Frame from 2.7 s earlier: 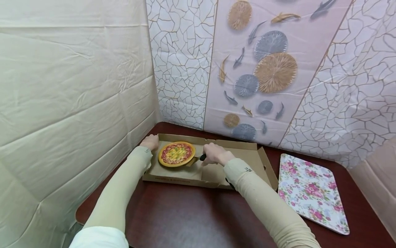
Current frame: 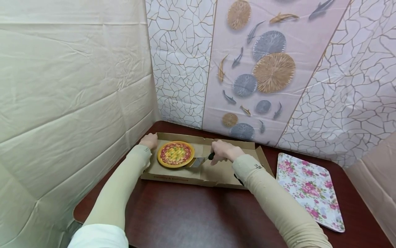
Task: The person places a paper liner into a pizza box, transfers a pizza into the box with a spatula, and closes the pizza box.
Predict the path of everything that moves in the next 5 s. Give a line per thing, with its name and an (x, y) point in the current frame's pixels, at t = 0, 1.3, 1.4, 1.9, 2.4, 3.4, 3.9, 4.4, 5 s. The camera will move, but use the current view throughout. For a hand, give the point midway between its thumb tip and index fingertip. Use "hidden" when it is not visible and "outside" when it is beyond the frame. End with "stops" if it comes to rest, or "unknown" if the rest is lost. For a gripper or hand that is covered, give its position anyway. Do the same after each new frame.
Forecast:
metal spatula with black handle: (206, 159) (209, 160) (209, 159) (209, 160) (209, 160) (209, 160) (210, 160) (211, 160) (217, 158)
right hand: (216, 162) (219, 162) (219, 162) (220, 162) (220, 162) (220, 162) (220, 163) (222, 162) (230, 161)

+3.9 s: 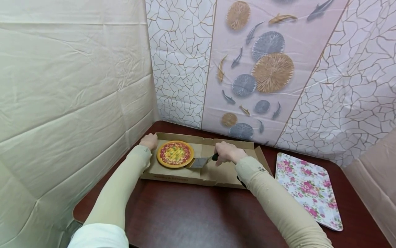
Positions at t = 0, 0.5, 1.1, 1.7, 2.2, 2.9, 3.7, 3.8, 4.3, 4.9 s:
metal spatula with black handle: (209, 159) (211, 159) (217, 157) (224, 151) (230, 151) (238, 150) (250, 153) (252, 152) (259, 154) (267, 156)
right hand: (219, 162) (222, 162) (230, 161) (234, 158) (240, 158) (248, 157) (259, 160) (261, 160) (268, 164) (277, 166)

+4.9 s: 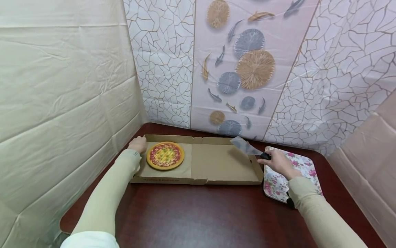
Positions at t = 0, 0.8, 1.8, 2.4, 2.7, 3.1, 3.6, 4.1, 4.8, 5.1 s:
metal spatula with black handle: (254, 151) (264, 152) (275, 156) (284, 161) (287, 163) (293, 166) (297, 169) (300, 173) (302, 177) (303, 178)
right hand: (264, 161) (272, 161) (284, 166) (291, 169) (294, 171) (299, 175) (303, 180) (307, 182) (309, 184) (310, 187)

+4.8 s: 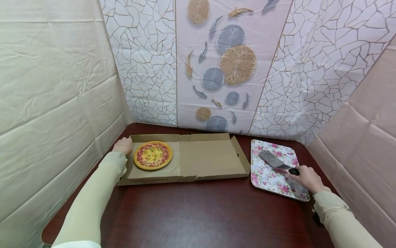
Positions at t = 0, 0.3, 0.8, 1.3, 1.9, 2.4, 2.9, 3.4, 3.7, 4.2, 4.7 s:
right hand: (292, 173) (293, 176) (293, 178) (296, 175) (296, 177) (295, 178) (278, 157) (249, 163) (249, 161) (249, 154) (249, 145)

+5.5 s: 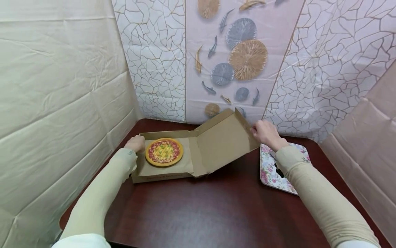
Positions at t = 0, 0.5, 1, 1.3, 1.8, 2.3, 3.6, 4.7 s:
cardboard pizza box: (195, 151) (198, 149) (200, 150) (201, 150) (201, 149) (202, 148) (207, 148) (214, 148)
small round pizza: (164, 152) (167, 154) (169, 156) (170, 157) (173, 158) (174, 159) (183, 163) (195, 165)
left hand: (146, 147) (147, 149) (147, 157) (148, 158) (154, 155) (154, 157) (163, 173) (182, 182)
right hand: (258, 131) (255, 125) (253, 121) (251, 119) (249, 116) (247, 114) (244, 109) (245, 106)

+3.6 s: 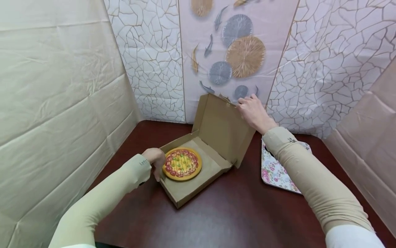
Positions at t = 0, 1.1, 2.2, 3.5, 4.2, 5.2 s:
small round pizza: (182, 164) (195, 166) (192, 164) stops
left hand: (161, 174) (181, 184) (249, 165) (247, 162) (246, 160) (248, 156)
right hand: (242, 108) (243, 105) (248, 105) (252, 105) stops

